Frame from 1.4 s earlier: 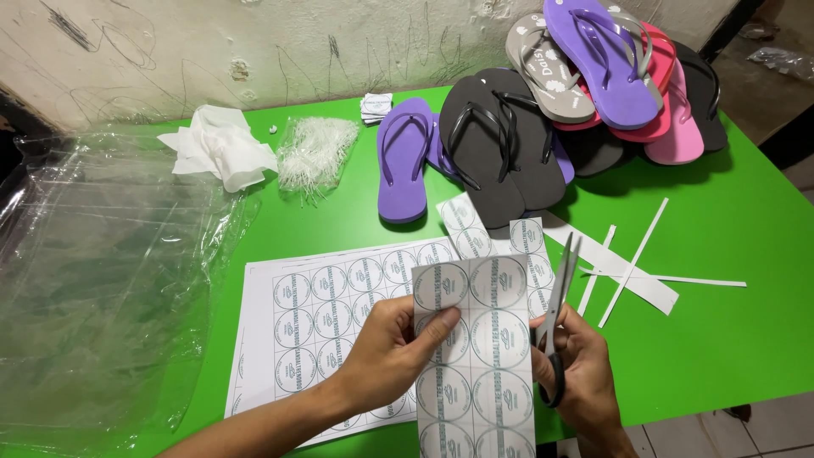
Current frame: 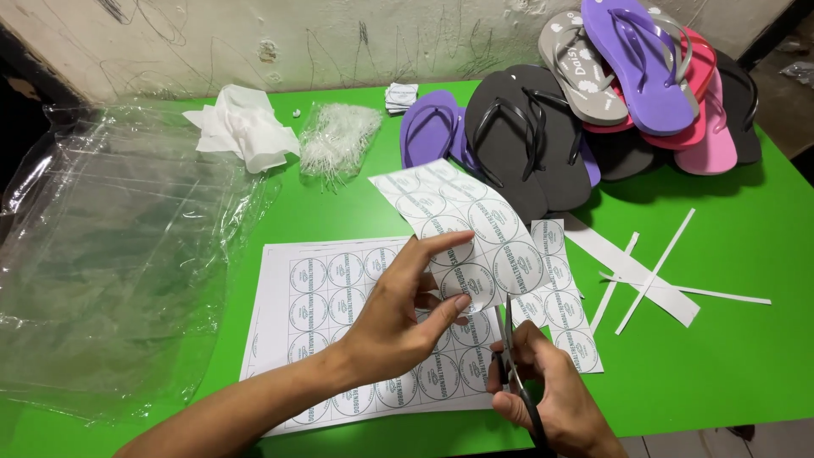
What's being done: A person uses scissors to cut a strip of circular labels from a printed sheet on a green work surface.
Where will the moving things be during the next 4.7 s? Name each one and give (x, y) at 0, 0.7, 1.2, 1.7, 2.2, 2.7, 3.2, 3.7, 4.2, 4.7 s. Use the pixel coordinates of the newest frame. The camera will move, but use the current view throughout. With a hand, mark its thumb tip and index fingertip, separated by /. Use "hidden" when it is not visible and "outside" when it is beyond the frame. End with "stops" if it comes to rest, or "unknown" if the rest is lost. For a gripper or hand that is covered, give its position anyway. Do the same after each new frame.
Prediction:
two-column printed label sheet: (468, 232) (479, 255) (480, 246) (482, 248) (481, 250) (481, 246) stops
left hand: (467, 301)/(470, 237) (481, 328)/(485, 269) (481, 324)/(482, 252) (482, 328)/(485, 253) (482, 328)/(483, 252) stops

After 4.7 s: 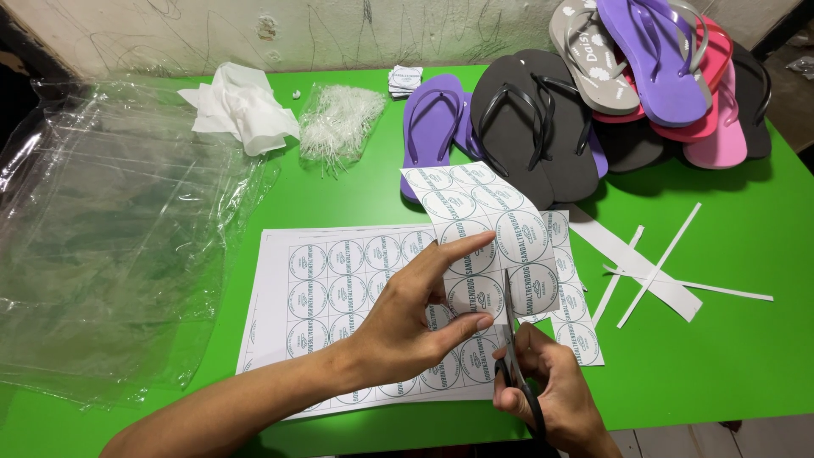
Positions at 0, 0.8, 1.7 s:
right hand: (500, 396)/(505, 367) (502, 398)/(515, 372) (496, 392)/(523, 372)

